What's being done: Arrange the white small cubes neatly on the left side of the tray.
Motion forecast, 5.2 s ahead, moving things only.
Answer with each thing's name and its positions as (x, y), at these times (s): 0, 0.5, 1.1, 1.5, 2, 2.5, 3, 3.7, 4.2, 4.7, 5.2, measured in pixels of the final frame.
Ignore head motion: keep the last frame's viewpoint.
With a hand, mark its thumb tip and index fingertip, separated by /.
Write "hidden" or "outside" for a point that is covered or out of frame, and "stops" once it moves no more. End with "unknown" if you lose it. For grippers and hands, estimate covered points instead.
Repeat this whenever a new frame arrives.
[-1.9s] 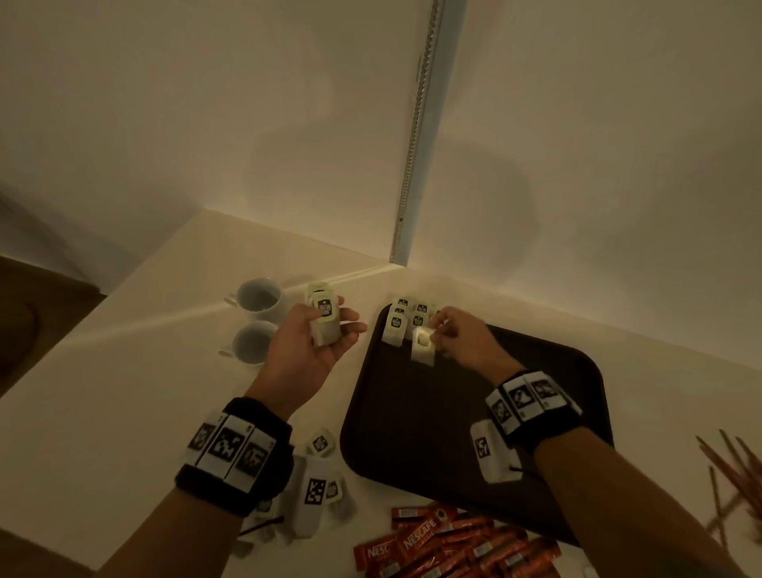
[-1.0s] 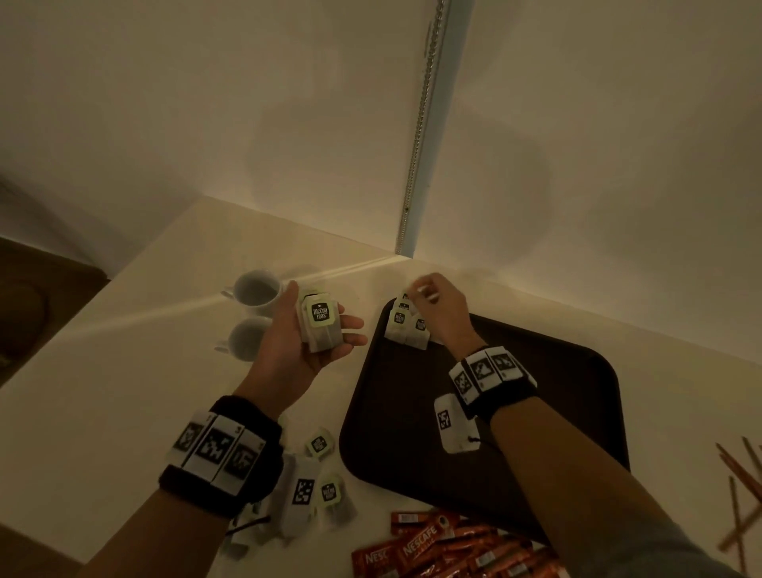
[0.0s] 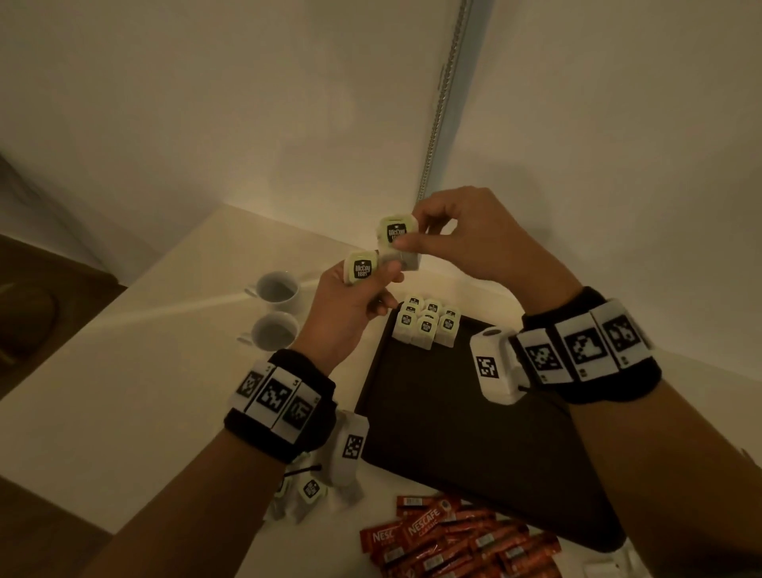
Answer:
white tea bag with dark label: (398, 242) (396, 243) (438, 281) (447, 352) (446, 338) stops
white tea bag with dark label: (362, 269) (363, 273) (360, 295) (355, 285) (364, 290) (394, 266) (388, 249) (400, 252) (408, 255) (410, 254) (418, 314)
left hand: (396, 265)/(395, 264) (399, 271)/(396, 256) (364, 280)/(375, 276) (352, 273)/(367, 270) (343, 263)/(378, 273) (414, 281)/(417, 264) (407, 271)/(411, 264) (419, 271)/(424, 260) (429, 280)/(429, 243) (418, 266)/(427, 248) (354, 341)/(358, 335)
right hand: (390, 239)/(401, 236) (403, 221)/(405, 224) (449, 271)/(444, 268) (457, 344)/(459, 340) (452, 328)/(459, 324) (400, 246)/(405, 249) (392, 236)/(398, 234) (398, 229)/(402, 234) (406, 226)/(406, 228) (410, 228)/(410, 230) (422, 303)/(419, 299)

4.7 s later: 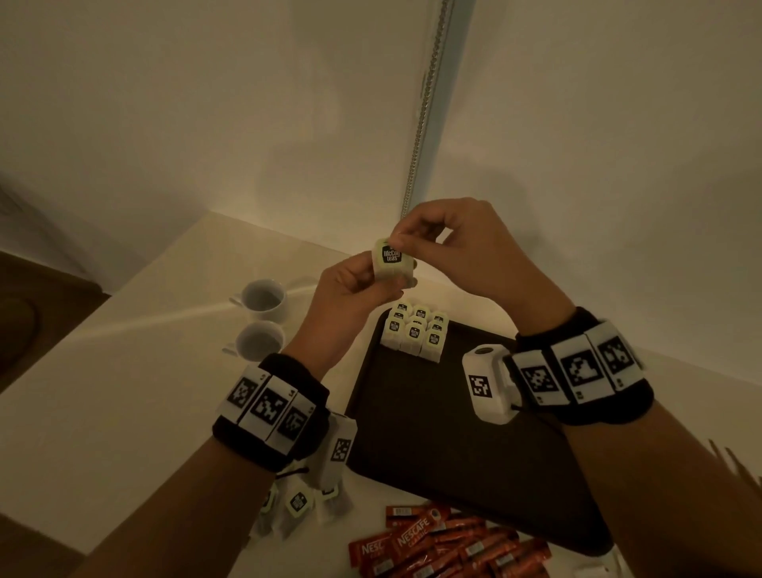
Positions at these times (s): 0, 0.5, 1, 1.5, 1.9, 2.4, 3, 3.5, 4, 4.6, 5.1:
white tea bag with dark label: (392, 262) (404, 321) (393, 345) stops
white tea bag with dark label: (331, 502) (331, 502) (331, 502) (331, 502) (331, 502) (322, 468) (329, 389) (377, 298) (392, 261) (386, 258) (392, 263)
white tea bag with dark label: hidden (317, 445) (317, 445) (317, 445) (317, 433) (318, 419) (318, 400) (353, 322) (377, 306) stops
left hand: (401, 274)/(409, 257) (338, 350)/(343, 344) (216, 471)/(232, 465) (191, 500)/(208, 493) (184, 532)/(203, 521) (170, 553)/(192, 538) (305, 333)/(362, 371) (381, 324)/(385, 311) (390, 282)/(398, 279) (385, 279)/(396, 277) (395, 281)/(398, 277)
right hand: (390, 237)/(391, 239) (408, 310)/(404, 306) (402, 336)/(404, 332) (363, 344)/(370, 333) (333, 517)/(302, 431) (320, 480)/(316, 455) (332, 409)/(309, 372) (375, 285)/(372, 273) (384, 217)/(382, 219) (385, 243)/(401, 250) (382, 244)/(387, 241)

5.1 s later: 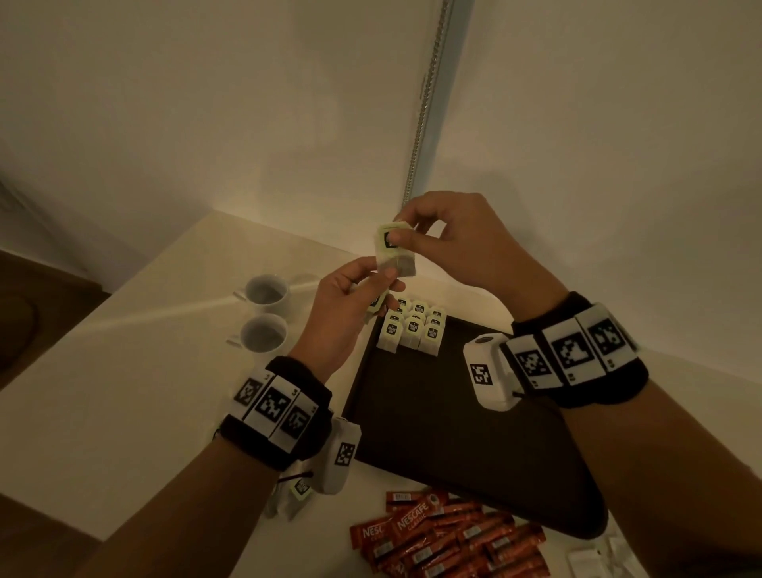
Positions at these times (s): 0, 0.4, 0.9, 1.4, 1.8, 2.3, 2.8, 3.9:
white tea bag with dark label: (394, 249) (389, 244) (414, 360) (410, 342) stops
white tea bag with dark label: (376, 301) (376, 304) (330, 305) (319, 300) (341, 300) (379, 247) (379, 236) (378, 252)
left hand: (396, 268)/(399, 265) (395, 276)/(399, 268) (325, 278)/(339, 261) (299, 268)/(335, 266) (314, 260)/(365, 274) (387, 263)/(393, 255) (383, 260)/(395, 252) (410, 254)/(407, 246)
right hand: (384, 232)/(390, 230) (400, 217)/(392, 222) (424, 347)/(422, 347) (421, 331)/(419, 332) (384, 271)/(383, 271) (370, 225)/(377, 226) (377, 217)/(387, 221) (379, 234)/(381, 237)

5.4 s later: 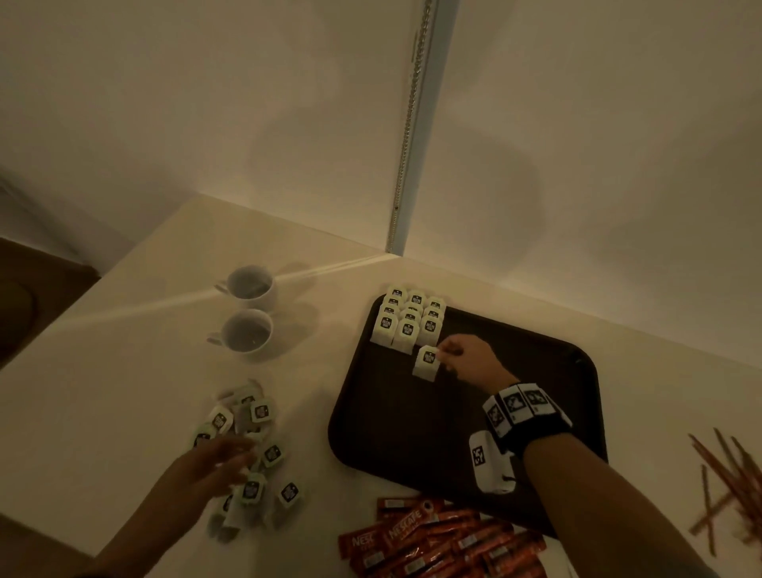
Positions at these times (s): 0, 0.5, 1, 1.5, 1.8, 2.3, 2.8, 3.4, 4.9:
white tea bag with dark label: (426, 364) (427, 343) stops
white tea bag with dark label: (261, 412) (261, 412) (261, 412) (252, 406) (253, 383) (277, 357) (335, 301) (325, 280) (332, 266)
white tea bag with dark label: hidden hidden hidden hidden hidden (256, 385) (311, 327) (307, 327) (303, 316)
left hand: (242, 462)/(252, 454) (185, 511)/(200, 512) (163, 545)/(183, 538) outside (117, 545)/(141, 534) (246, 318)/(313, 338) (348, 334)/(349, 318) (340, 310)/(347, 303) (329, 292)/(340, 290)
right hand: (438, 354)/(437, 353) (437, 335)/(441, 333) (298, 412)/(298, 390) (245, 419)/(242, 391) (240, 400)/(250, 383) (277, 365)/(268, 341) (344, 275)/(341, 275) (325, 272)/(346, 255) (349, 259)/(357, 262)

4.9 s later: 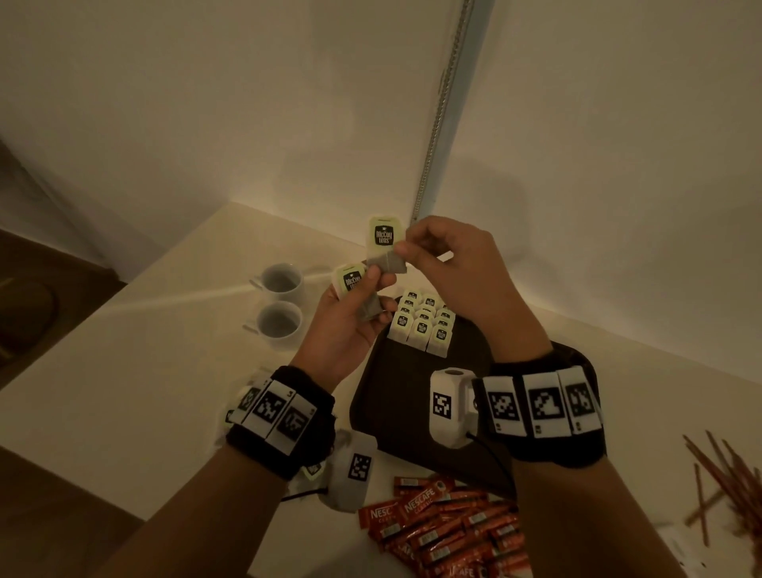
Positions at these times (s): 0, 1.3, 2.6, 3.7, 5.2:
white tea bag with dark label: (385, 244) (413, 306) (398, 333) stops
white tea bag with dark label: (355, 287) (332, 306) (356, 267) (378, 226) (383, 233)
white tea bag with dark label: hidden hidden (353, 301) (341, 261) (352, 263)
left hand: (377, 269)/(387, 266) (306, 271)/(353, 295) (325, 252)/(378, 278) (370, 250)/(377, 245) (379, 258)/(380, 260)
right hand: (396, 241)/(402, 244) (419, 290)/(416, 287) (359, 255)/(362, 255) (383, 223)/(394, 225) (381, 231)/(381, 220)

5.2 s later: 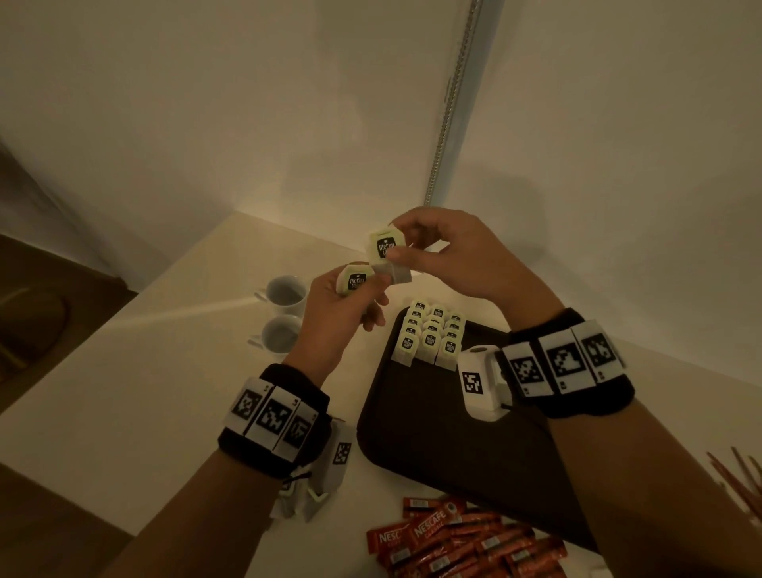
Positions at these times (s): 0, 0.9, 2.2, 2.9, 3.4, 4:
white tea bag with dark label: (388, 254) (413, 259) (428, 353) stops
white tea bag with dark label: (356, 281) (355, 295) (379, 273) (400, 257) (413, 268) (447, 375)
left hand: (384, 276)/(385, 279) (362, 270)/(372, 271) (405, 281)/(402, 269) (427, 273)/(424, 256) (426, 284)/(427, 272) (283, 411)/(292, 405)
right hand: (386, 250)/(386, 237) (428, 244)/(424, 241) (383, 249)/(384, 253) (391, 230)/(391, 227) (413, 244)/(415, 244) (455, 363)/(453, 360)

